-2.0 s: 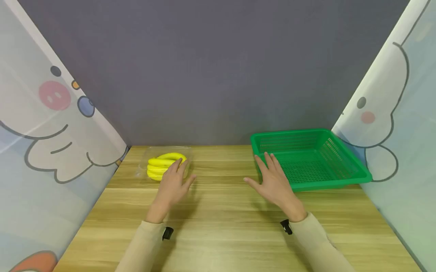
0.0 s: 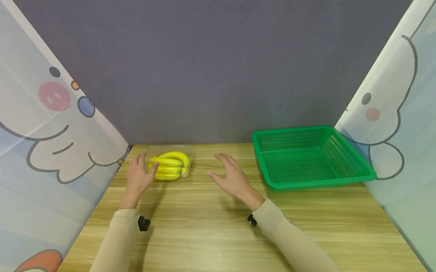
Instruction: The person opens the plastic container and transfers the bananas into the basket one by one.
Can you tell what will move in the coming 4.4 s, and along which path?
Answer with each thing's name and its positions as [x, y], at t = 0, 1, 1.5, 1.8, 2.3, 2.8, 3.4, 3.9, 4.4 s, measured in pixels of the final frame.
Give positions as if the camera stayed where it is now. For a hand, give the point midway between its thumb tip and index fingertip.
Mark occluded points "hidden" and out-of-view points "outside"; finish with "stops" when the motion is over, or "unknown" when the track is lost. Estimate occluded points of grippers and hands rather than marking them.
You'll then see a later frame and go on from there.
clear plastic clamshell container: [168, 162] [168, 162] [169, 162] [170, 163] [172, 164] [176, 167] [180, 168] [184, 169] [189, 168]
bunch of yellow bananas: [166, 169] [165, 168] [167, 169] [168, 170] [169, 171] [173, 173] [177, 174] [181, 176] [186, 175]
single yellow banana: [178, 155] [178, 155] [180, 156] [181, 156] [183, 157] [186, 158] [191, 160] [195, 160] [199, 160]
left hand: [146, 159] [144, 167] [145, 169] [146, 170] [147, 171] [150, 173] [156, 175] [160, 176] [166, 175]
right hand: [210, 165] [205, 167] [201, 169] [198, 170] [193, 171] [193, 171] [195, 172] [200, 172] [206, 171]

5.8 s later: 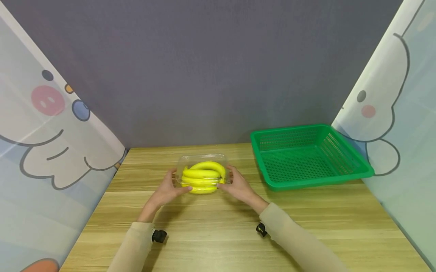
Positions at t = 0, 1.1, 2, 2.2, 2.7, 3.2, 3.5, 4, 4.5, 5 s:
clear plastic clamshell container: [203, 174] [214, 178] [221, 183] [223, 185] [224, 188] stops
bunch of yellow bananas: [200, 181] [211, 186] [219, 190] [221, 192] [222, 195] stops
single yellow banana: [213, 165] [224, 168] [232, 173] [233, 174] stops
left hand: [180, 180] [192, 186] [200, 190] [201, 191] [202, 194] [201, 196] stops
right hand: [221, 177] [234, 182] [244, 188] [246, 189] [249, 193] [251, 196] [247, 198] [235, 202] stops

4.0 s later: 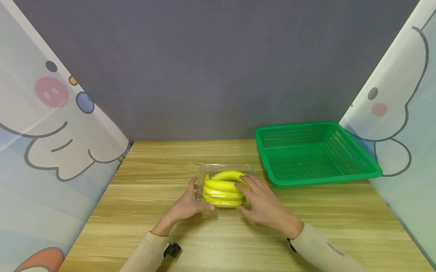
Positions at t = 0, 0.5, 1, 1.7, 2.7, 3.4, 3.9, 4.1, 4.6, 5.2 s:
right hand: [237, 200] [236, 199] [236, 198] [237, 197] [237, 192] [237, 188] [238, 184] [238, 182] [243, 175] [246, 170]

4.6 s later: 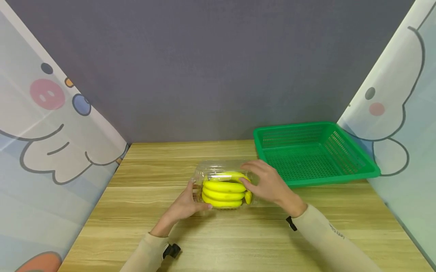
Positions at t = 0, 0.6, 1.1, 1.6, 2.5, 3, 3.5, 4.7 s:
clear plastic clamshell container: [225, 186] [225, 185] [226, 185] [226, 184] [226, 181] [226, 180] [226, 178] [226, 176]
right hand: [241, 176] [245, 171] [246, 167] [248, 162] [250, 156] [251, 151] [251, 148] [251, 140]

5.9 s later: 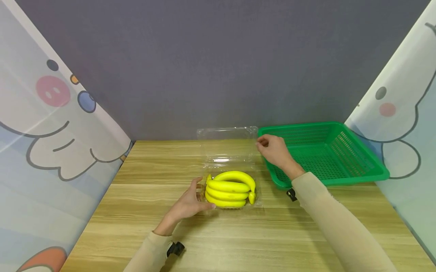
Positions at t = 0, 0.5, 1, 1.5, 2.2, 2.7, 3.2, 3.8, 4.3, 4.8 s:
right hand: [258, 143] [257, 145] [256, 150] [252, 156] [245, 167] [238, 175] [234, 183] [231, 191] [229, 193] [225, 194]

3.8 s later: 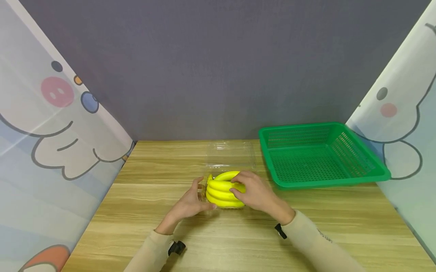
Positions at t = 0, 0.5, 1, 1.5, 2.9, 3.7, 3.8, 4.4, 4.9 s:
bunch of yellow bananas: [227, 193] [227, 193] [227, 194] [227, 194] [227, 191] [226, 189] [225, 189] [226, 185] [226, 183]
right hand: [231, 191] [229, 193] [225, 193] [221, 194] [222, 190] [223, 188] [223, 188] [225, 183] [228, 182]

